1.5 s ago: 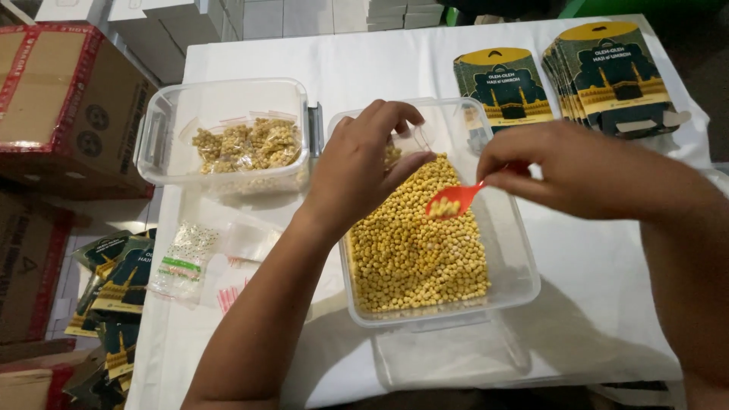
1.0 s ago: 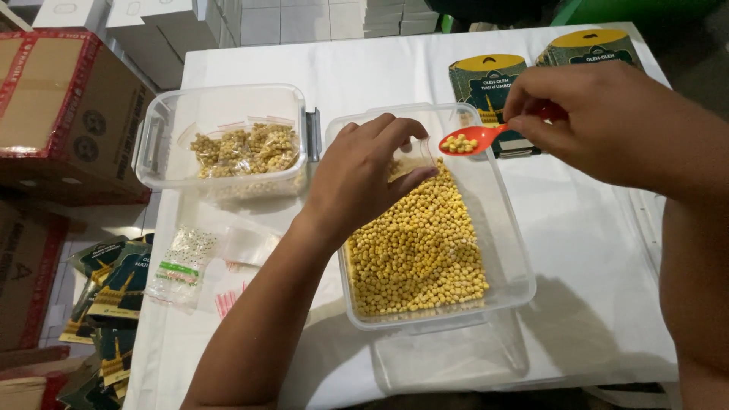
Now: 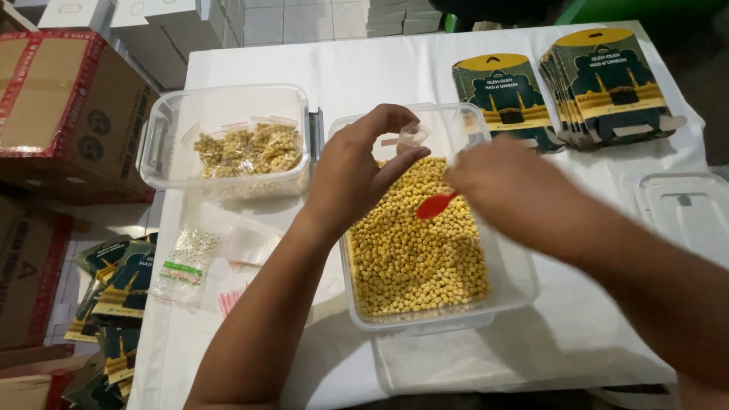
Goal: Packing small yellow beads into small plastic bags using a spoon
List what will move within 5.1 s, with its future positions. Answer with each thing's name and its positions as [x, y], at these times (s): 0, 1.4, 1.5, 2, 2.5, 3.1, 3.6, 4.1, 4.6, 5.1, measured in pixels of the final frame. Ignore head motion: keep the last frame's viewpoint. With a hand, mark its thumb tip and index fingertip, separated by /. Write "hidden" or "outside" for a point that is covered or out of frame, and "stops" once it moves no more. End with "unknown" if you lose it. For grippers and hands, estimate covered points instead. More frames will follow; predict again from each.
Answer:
red plastic spoon: [450, 197] [486, 128] [487, 124] [439, 245] [466, 206] [423, 239] [504, 140] [487, 131] [489, 128] [451, 198]
small clear zip bag: [410, 142] [412, 154] [412, 155] [414, 142] [401, 151] [400, 148] [406, 152] [409, 158] stops
left hand: [427, 155]/[411, 124] [439, 170]/[421, 134] [439, 170]/[422, 134] [426, 159]/[416, 123] [434, 166]/[416, 130] [431, 163]/[415, 129] [435, 171]/[417, 134] [435, 177]/[418, 140] [436, 177]/[418, 140] [432, 166]/[403, 148]
right hand: [466, 197]/[462, 195] [519, 129]/[535, 139] [529, 127]/[538, 137] [451, 234]/[446, 236] [478, 204]/[475, 208] [435, 235]/[433, 244] [521, 142]/[519, 136] [503, 129]/[506, 129] [500, 125]/[506, 126] [461, 184]/[451, 179]

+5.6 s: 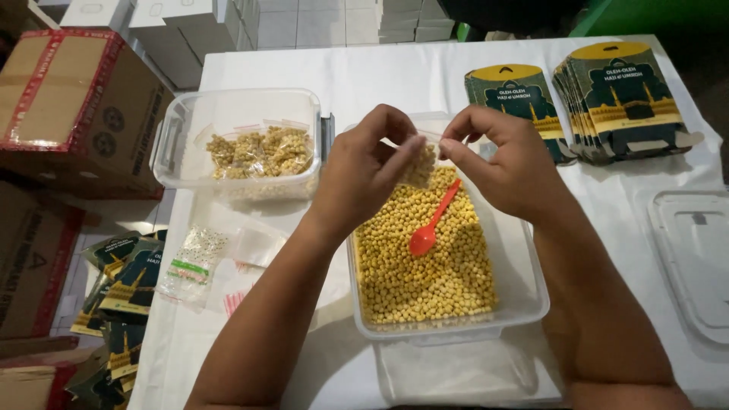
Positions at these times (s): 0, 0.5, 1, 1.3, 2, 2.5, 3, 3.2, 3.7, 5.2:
small clear zip bag: [420, 159] [425, 163] [422, 161] [418, 147] [282, 148] [287, 144] hidden hidden hidden hidden
left hand: [427, 149]/[415, 137] [417, 144]/[416, 143] [416, 142]/[413, 144] [423, 162]/[411, 120] [292, 138]/[285, 136] [301, 147]/[289, 128] [300, 147]/[299, 164] [312, 155]/[296, 178] [277, 333]/[276, 328] [380, 168]/[389, 106]
right hand: [443, 143]/[442, 148] [441, 141]/[438, 145] [448, 142]/[448, 147] [448, 131]/[444, 134] [429, 146]/[428, 145] [424, 160]/[425, 158] [422, 163]/[424, 162] [421, 162]/[424, 161] [422, 156]/[426, 154] [447, 152]/[434, 132]

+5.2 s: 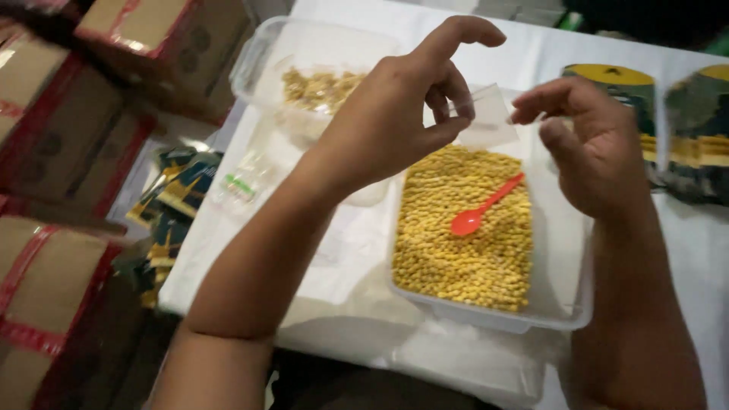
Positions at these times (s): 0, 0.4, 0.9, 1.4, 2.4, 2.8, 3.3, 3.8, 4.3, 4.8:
small clear zip bag: [483, 115] [517, 113] [505, 114] [518, 129] [509, 144] [525, 136] [521, 140] stops
left hand: [456, 122]/[493, 51] [509, 111]/[535, 48] [508, 105]/[524, 68] [530, 126]/[521, 127] [515, 141]/[509, 136] [517, 159]/[553, 103] [521, 158]/[547, 111] [523, 167]/[542, 117] [524, 168]/[535, 128] [529, 157]/[535, 125]
right hand: [534, 124]/[522, 104] [515, 137]/[522, 131] [517, 131]/[513, 129] [516, 133]/[518, 140] [516, 135]/[517, 145] [526, 130]/[525, 142] [525, 132]/[534, 139] [523, 129]/[541, 148] stops

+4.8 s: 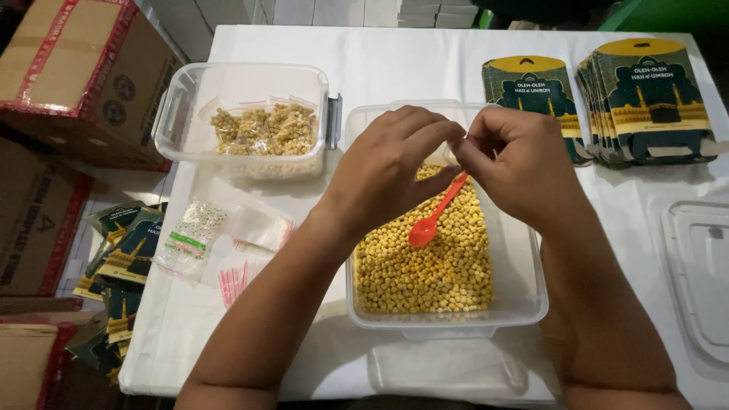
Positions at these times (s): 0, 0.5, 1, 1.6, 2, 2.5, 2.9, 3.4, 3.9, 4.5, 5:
red plastic spoon: [439, 211] [437, 213] [422, 204] [451, 215] [517, 160] [505, 144] [508, 158] [428, 259] [440, 248] [527, 135] [496, 173]
small clear zip bag: [449, 154] [419, 133] [418, 130] [418, 130] [431, 155] [433, 162] [417, 131] [418, 124] [424, 133] [438, 159] [420, 127]
left hand: [460, 168]/[458, 138] [436, 148]/[431, 112] [434, 146]/[428, 103] [441, 148]/[430, 106] [448, 174]/[448, 133] [458, 182]/[453, 140] [442, 142]/[430, 109] [442, 139]/[430, 99] [450, 152]/[442, 111] [461, 183]/[453, 137] [446, 139]/[430, 104]
right hand: [451, 142]/[472, 162] [452, 212]/[449, 204] [436, 209]/[432, 205] [460, 224]/[449, 221] [536, 170]/[524, 159] [533, 149]/[546, 159] [529, 162]/[516, 170] [446, 254]/[434, 268] [452, 242]/[451, 254] [553, 133]/[546, 130] [506, 168]/[503, 186]

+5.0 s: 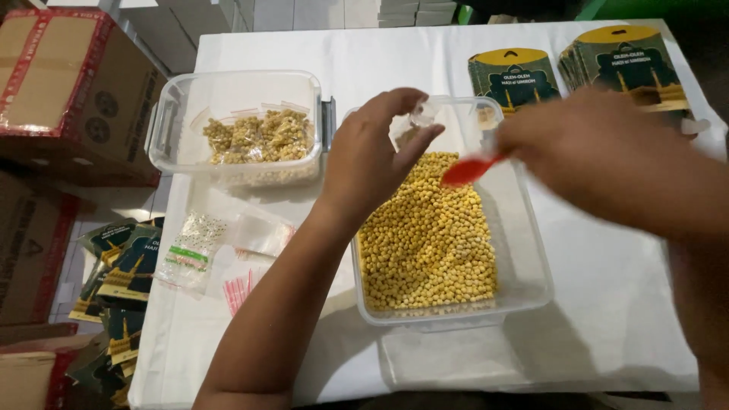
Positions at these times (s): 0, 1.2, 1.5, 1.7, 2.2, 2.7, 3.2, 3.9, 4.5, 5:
red plastic spoon: [492, 162] [536, 132] [516, 133] [519, 134] [512, 129] [436, 242] [462, 214] [532, 149] [519, 140] [454, 239]
small clear zip bag: [415, 122] [435, 153] [436, 154] [436, 156] [437, 156] [425, 116] [418, 118] [434, 159] [438, 162] [438, 142]
left hand: [442, 131]/[423, 99] [458, 171]/[450, 133] [459, 172]/[450, 136] [460, 174]/[450, 136] [463, 170]/[448, 134] [438, 123]/[434, 97] [443, 133]/[430, 95] [462, 178]/[451, 142] [465, 184]/[452, 142] [453, 161]/[441, 120]
right hand: [501, 156]/[499, 174] [552, 135]/[545, 128] [531, 127]/[525, 132] [536, 129]/[533, 133] [566, 139]/[556, 154] [448, 235]/[443, 239] [473, 210]/[472, 221] [554, 147]/[545, 142] [539, 139]/[559, 141] [462, 245]/[459, 237]

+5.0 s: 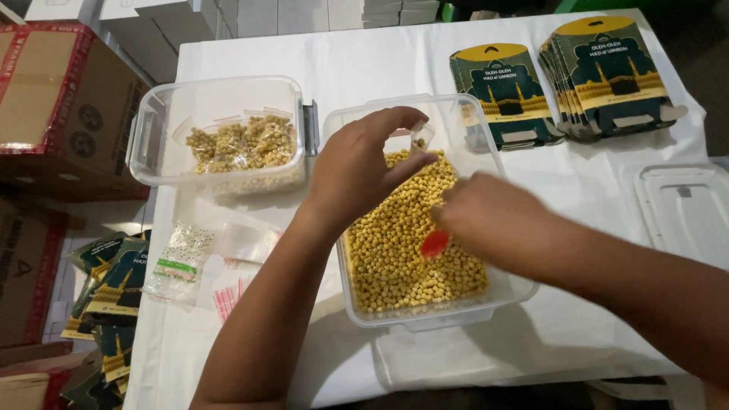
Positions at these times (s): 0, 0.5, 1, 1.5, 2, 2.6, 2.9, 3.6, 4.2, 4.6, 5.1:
red plastic spoon: [442, 237] [450, 217] [511, 138] [500, 107] [396, 218] stops
small clear zip bag: [419, 141] [397, 130] [413, 146] [410, 146] [405, 140] [426, 135] [427, 141] [420, 136] [249, 106] [266, 136] hidden
left hand: [435, 160]/[421, 119] [430, 141]/[417, 106] [441, 166]/[425, 127] [439, 162]/[417, 124] [439, 163]/[406, 119] [413, 121]/[408, 125] [415, 126]/[412, 130] [411, 118]/[403, 125] [253, 88]/[219, 66] [247, 117]/[243, 129] [274, 299]/[269, 316]
right hand: [451, 243]/[447, 235] [460, 214]/[464, 225] [535, 138]/[530, 132] [516, 102]/[534, 115] [435, 142]/[435, 142] [443, 114]/[445, 118] [439, 118]/[443, 122] [446, 118]/[451, 123] [421, 126]/[417, 112] [413, 139]/[408, 123] [410, 143]/[407, 131]

